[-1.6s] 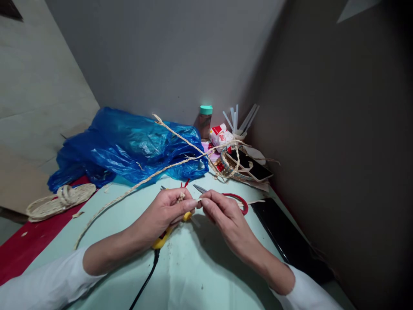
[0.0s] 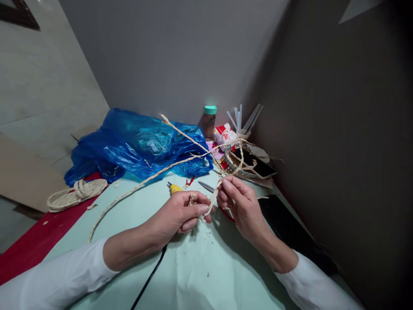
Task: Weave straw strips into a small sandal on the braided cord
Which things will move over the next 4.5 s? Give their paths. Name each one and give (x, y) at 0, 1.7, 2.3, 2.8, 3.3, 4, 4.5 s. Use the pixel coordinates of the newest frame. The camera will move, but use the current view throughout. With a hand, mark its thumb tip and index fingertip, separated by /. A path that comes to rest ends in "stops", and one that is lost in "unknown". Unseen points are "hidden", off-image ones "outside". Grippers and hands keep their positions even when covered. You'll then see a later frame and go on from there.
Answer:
short folded straw braid: (192, 199) (196, 220) (196, 193) (195, 170) (190, 158) (177, 154) (171, 152)
pale straw strip: (214, 198) (220, 247) hidden hidden hidden hidden hidden
straw braid with frayed end: hidden hidden hidden hidden (255, 150) (232, 134) (201, 158)
left hand: (211, 206)/(209, 207) (213, 233)/(198, 240) (195, 187)/(193, 201) (201, 169)/(196, 183) (193, 156)/(192, 167) (183, 154)/(183, 156) (190, 156)/(187, 165)
right hand: (222, 181)/(220, 191) (203, 206)/(207, 215) (227, 299)/(216, 290) (251, 155)/(245, 156) (259, 148)/(262, 141) (248, 127)/(247, 141) (212, 157)/(211, 166)

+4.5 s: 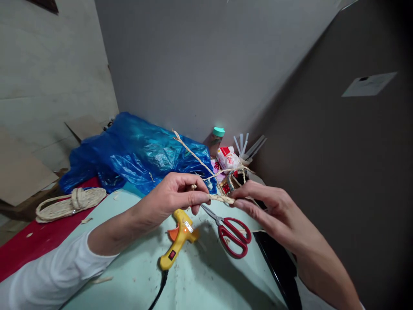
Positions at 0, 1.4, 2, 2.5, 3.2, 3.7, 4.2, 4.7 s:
short folded straw braid: (194, 187) (204, 186) (203, 188) (203, 188) (203, 192) (200, 194) (206, 186) (202, 186)
straw braid with frayed end: (222, 199) (227, 190) (219, 196) (215, 196) (207, 206) (208, 201) (216, 193) (213, 200)
left hand: (213, 197)/(209, 204) (211, 184)/(219, 175) (209, 189)/(213, 177) (209, 193)/(214, 179) (208, 200)/(215, 180) (210, 201)/(215, 185) (214, 199)/(213, 169) (205, 194)/(209, 181)
right hand: (234, 201)/(229, 207) (208, 195)/(205, 195) (208, 200)/(209, 216) (210, 199)/(208, 217) (207, 206)/(208, 219) (203, 205)/(203, 219) (207, 199)/(208, 211) (206, 200)/(199, 209)

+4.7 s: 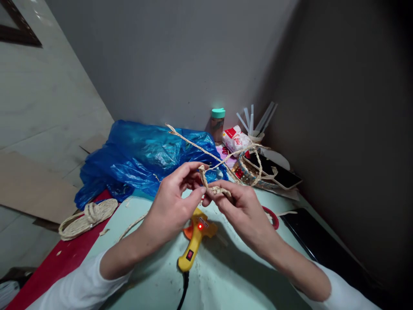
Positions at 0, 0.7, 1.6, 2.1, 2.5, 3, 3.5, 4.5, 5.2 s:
short folded straw braid: (203, 177) (206, 183) (202, 178) (205, 176) (208, 179) (206, 179) (210, 186) (206, 185) (208, 179)
straw braid with frayed end: (220, 191) (214, 204) (229, 184) (228, 187) (229, 188) (230, 187) (231, 185) (228, 184) (233, 177)
left hand: (208, 186)/(210, 170) (208, 191)/(216, 188) (208, 180)/(205, 186) (212, 181)/(207, 190) (209, 188)/(210, 190) (215, 187)/(212, 187) (219, 191)/(223, 193) (214, 192)/(218, 171) (210, 180)/(212, 177)
right hand: (211, 193)/(205, 204) (211, 201)/(212, 206) (214, 184)/(211, 199) (210, 190)/(210, 202) (209, 192)/(213, 207) (208, 195)/(210, 201) (214, 202)/(219, 204) (212, 194)/(219, 203) (225, 187)/(236, 195)

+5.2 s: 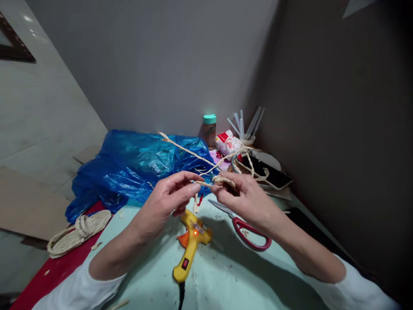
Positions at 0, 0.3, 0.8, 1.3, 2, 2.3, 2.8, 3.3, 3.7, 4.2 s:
short folded straw braid: (199, 184) (199, 192) (198, 192) (190, 176) (193, 178) (194, 181) (195, 181) (193, 182) (171, 191) (197, 220)
straw braid with frayed end: (223, 181) (225, 179) (222, 175) (204, 178) (205, 189) (205, 188) (203, 192) (202, 187) (225, 216) (206, 260)
left hand: (200, 184)/(203, 181) (203, 192)/(204, 193) (202, 190)/(202, 193) (193, 176)/(189, 173) (198, 180)/(197, 172) (198, 183)/(202, 177) (198, 184)/(198, 183) (196, 181)/(197, 180) (173, 186)/(175, 187) (202, 219)/(204, 218)
right hand: (216, 191)/(226, 198) (218, 184)/(232, 197) (214, 179)/(218, 182) (211, 182)/(222, 203) (212, 190)/(226, 212) (215, 191)/(228, 211) (212, 195)/(224, 217) (210, 190)/(211, 202) (209, 182)/(209, 195) (202, 221)/(205, 225)

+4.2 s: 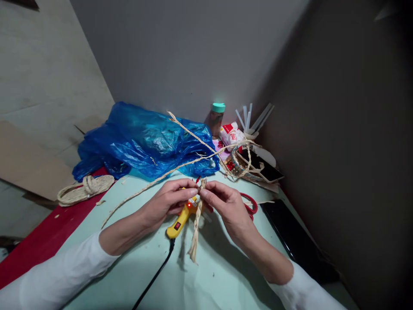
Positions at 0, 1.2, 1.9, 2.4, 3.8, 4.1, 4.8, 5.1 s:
red-handled scissors: (246, 204) (246, 204) (237, 195) (233, 214) hidden outside (275, 273) (237, 199)
short folded straw braid: (194, 191) (197, 209) (184, 168) (200, 185) hidden hidden (224, 225) (200, 185)
straw braid with frayed end: (197, 221) (192, 219) (162, 204) (171, 221) outside outside (185, 256) (171, 220)
left hand: (199, 190)/(200, 191) (204, 208)/(202, 214) (190, 174)/(188, 179) (205, 188)/(208, 184) (249, 309)/outside (254, 301)/outside (235, 234)/(233, 221) (207, 189)/(203, 187)
right hand: (199, 191)/(200, 196) (204, 200)/(205, 208) (240, 201)/(240, 191) (224, 232)/(227, 203) unknown

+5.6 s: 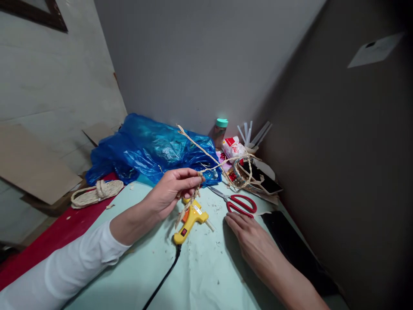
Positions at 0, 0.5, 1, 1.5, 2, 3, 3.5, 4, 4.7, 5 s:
short folded straw braid: (200, 177) (204, 181) (203, 184) (203, 183) (206, 186) (207, 188) (208, 190) (207, 189) (201, 190) (202, 190)
straw braid with frayed end: (188, 206) (197, 210) (214, 206) (217, 202) (223, 179) (214, 188) (214, 190) (212, 190) (205, 193) (206, 194)
left hand: (207, 180)/(203, 180) (210, 183)/(209, 181) (203, 176)/(209, 174) (204, 178)/(207, 174) (207, 184)/(208, 185) (209, 184)/(210, 185) (210, 186)/(212, 186) (208, 185)/(209, 185) (202, 184)/(202, 184) (202, 184)/(203, 183)
right hand: (244, 233)/(224, 222) (219, 202)/(213, 198) (214, 189)/(215, 195) (215, 190)/(213, 196) (229, 188)/(225, 186) (222, 197)/(220, 205) (220, 196)/(218, 203) (218, 195)/(212, 195) (209, 203)/(202, 193) (209, 203)/(203, 193)

